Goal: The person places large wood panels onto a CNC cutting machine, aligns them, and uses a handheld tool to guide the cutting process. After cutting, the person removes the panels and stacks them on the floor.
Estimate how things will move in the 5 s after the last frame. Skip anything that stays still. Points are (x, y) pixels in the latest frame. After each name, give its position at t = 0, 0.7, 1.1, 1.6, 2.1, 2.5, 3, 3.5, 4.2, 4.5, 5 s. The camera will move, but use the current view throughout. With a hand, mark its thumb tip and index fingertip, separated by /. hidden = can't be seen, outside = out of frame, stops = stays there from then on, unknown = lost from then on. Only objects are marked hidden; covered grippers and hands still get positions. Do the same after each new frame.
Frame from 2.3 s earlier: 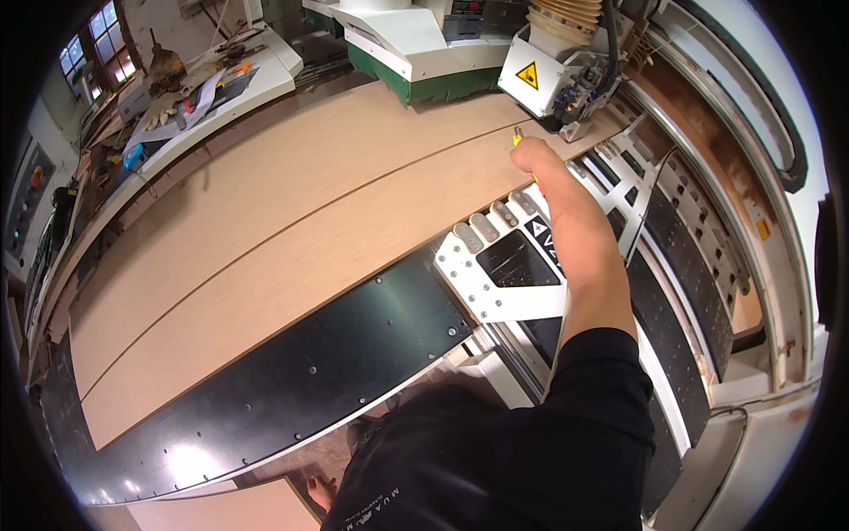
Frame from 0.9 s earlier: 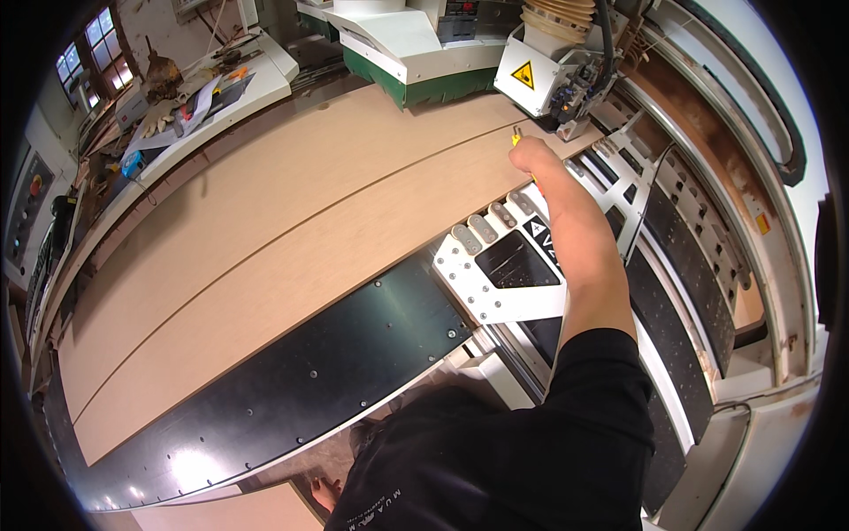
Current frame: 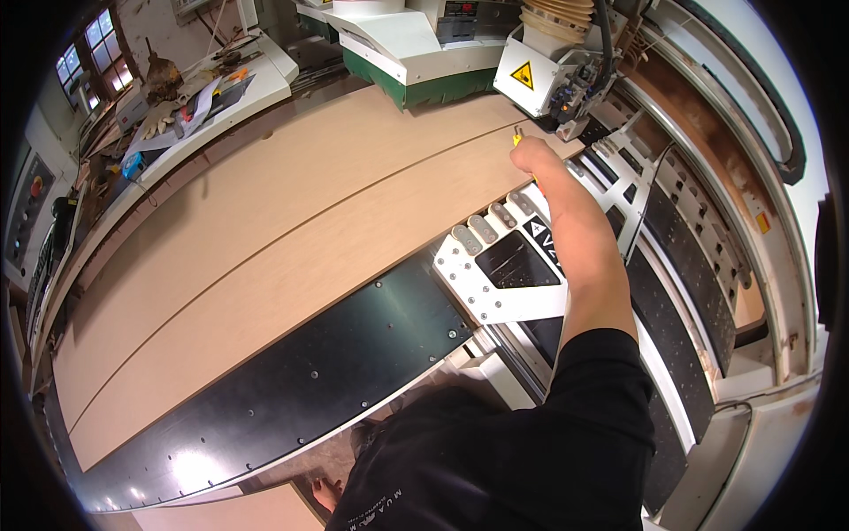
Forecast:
yellow air blow gun: (517, 138) (525, 140) (549, 172) (332, 415) (205, 478) (326, 501) (427, 430) (381, 390) (333, 424) (298, 460) (298, 460)
cigarette: hidden hidden hidden (291, 479) outside (307, 529) (277, 500) outside hidden hidden hidden
left hand: (320, 477)/(323, 477) (325, 473)/(327, 473) (318, 471)/(322, 472) (300, 481)/(296, 478) outside (309, 530)/(308, 529) (279, 499)/(271, 492) (256, 530)/(244, 520) unknown
right hand: (520, 155)/(523, 154) (529, 154)/(533, 155) (553, 182)/(557, 192) (413, 353)/(416, 350) (235, 465)/(236, 459) (350, 485)/(345, 476) (429, 413)/(431, 415) (378, 354)/(379, 354) (375, 410)/(377, 391) (399, 413)/(391, 410) (179, 365)/(177, 363)

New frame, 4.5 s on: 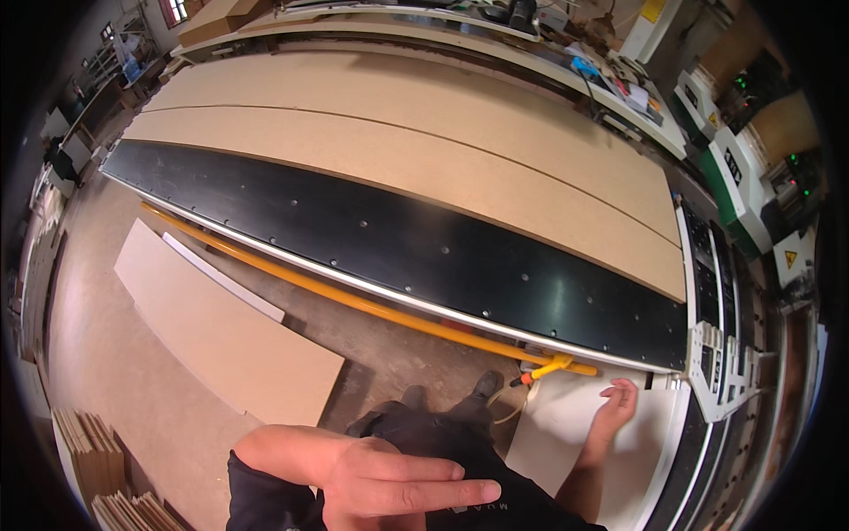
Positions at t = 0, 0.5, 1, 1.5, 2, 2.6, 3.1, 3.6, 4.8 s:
large grooved MDF panel: (431, 133) (431, 133) (342, 107) (302, 168) (268, 231) (274, 230) (236, 212) (216, 289) (90, 410)
left hand: outside (283, 211)/(272, 181) (313, 121)/(304, 126) (259, 195)/(252, 189) (187, 297)/(195, 288) (198, 304)/(205, 298) (202, 304)/(211, 298) (180, 375)/(190, 366) (108, 466)/(108, 460)
right hand: (617, 386)/(615, 380) (553, 214)/(551, 211) (504, 177)/(500, 151) (453, 117)/(457, 110) (390, 137)/(394, 133) (392, 118)/(400, 118) (362, 109)/(384, 117) (304, 155)/(336, 160) (66, 319)/(78, 306)

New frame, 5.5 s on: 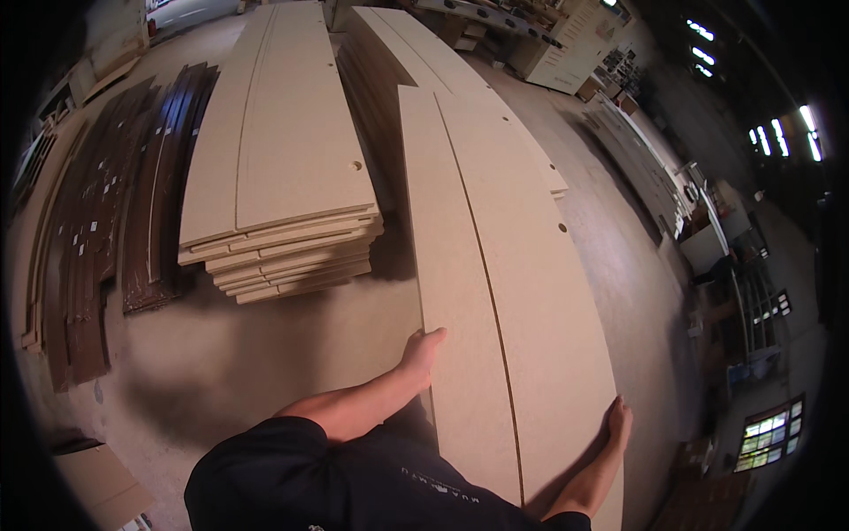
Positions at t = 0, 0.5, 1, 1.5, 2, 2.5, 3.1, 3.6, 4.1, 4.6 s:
large grooved MDF panel: (528, 352) (533, 239) (472, 127) (466, 109) (476, 112) (469, 110) (479, 104) (523, 115) (523, 115) hidden
left hand: (443, 331)/(450, 333) (466, 215)/(465, 217) (441, 117)/(429, 106) (443, 123)/(437, 110) (424, 108)/(421, 96) (408, 103)/(404, 92) (425, 123)/(420, 115) (494, 183)/(489, 175) (561, 243)/(559, 241) (584, 283)/(579, 285)
right hand: (621, 393)/(616, 406) (611, 273)/(608, 290) (540, 162)/(541, 162) (574, 259)/(582, 267) (567, 266)/(549, 273) (542, 235)/(534, 246) (537, 221)/(541, 235) (673, 208)/(675, 216) (673, 282)/(677, 281) (583, 427)/(580, 430)

